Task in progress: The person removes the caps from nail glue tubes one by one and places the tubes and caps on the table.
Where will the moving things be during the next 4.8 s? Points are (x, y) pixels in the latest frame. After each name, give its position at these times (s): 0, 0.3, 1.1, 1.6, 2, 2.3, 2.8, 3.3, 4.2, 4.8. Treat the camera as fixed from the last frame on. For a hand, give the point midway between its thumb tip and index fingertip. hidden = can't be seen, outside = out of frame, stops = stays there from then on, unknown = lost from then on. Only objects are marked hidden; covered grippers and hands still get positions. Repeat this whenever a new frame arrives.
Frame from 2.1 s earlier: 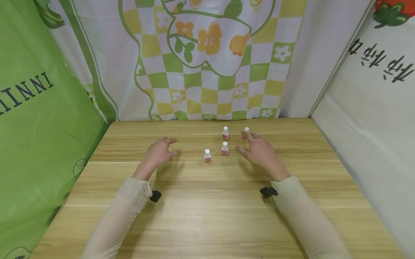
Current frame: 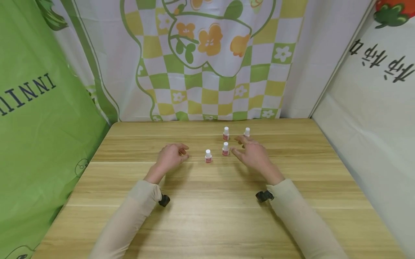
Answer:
left hand: (192, 152) (194, 153) (197, 155) (198, 156) (200, 157) (201, 158) (203, 158) (204, 159) (206, 161) (208, 161)
right hand: (235, 143) (234, 144) (232, 145) (231, 146) (230, 147) (228, 149) (227, 151) (226, 152) (223, 153) (221, 153)

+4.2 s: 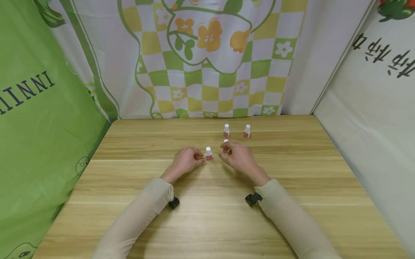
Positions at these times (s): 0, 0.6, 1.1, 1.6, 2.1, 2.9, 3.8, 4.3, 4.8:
right hand: (223, 150) (221, 151) (219, 151) (218, 151) (216, 151) (214, 151) stops

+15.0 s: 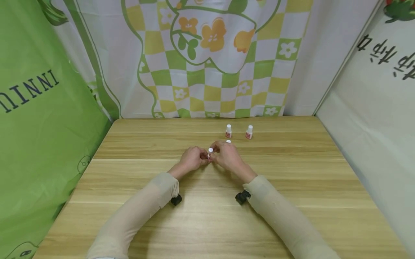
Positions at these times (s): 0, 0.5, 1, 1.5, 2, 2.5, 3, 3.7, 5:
white nail glue cap with brush: (211, 150) (211, 150) (211, 150) (211, 150) (211, 150) (211, 150) (211, 150) (211, 147) (214, 142)
right hand: (213, 152) (213, 152) (213, 152) (213, 152) (213, 152) (214, 152) (214, 151) (214, 149) (216, 143)

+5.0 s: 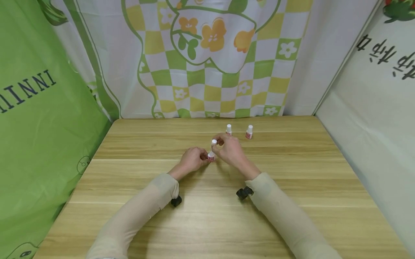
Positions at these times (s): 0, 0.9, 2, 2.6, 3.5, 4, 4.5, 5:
white nail glue cap with brush: (214, 142) (230, 133) (243, 128) (248, 127) (255, 128) (257, 129) (260, 130) (261, 133)
left hand: (213, 160) (212, 160) (207, 162) (209, 165) (218, 166) (225, 164) (229, 162) (232, 161)
right hand: (216, 143) (230, 134) (248, 127) (252, 128) (257, 128) (259, 129) (262, 130) (264, 134)

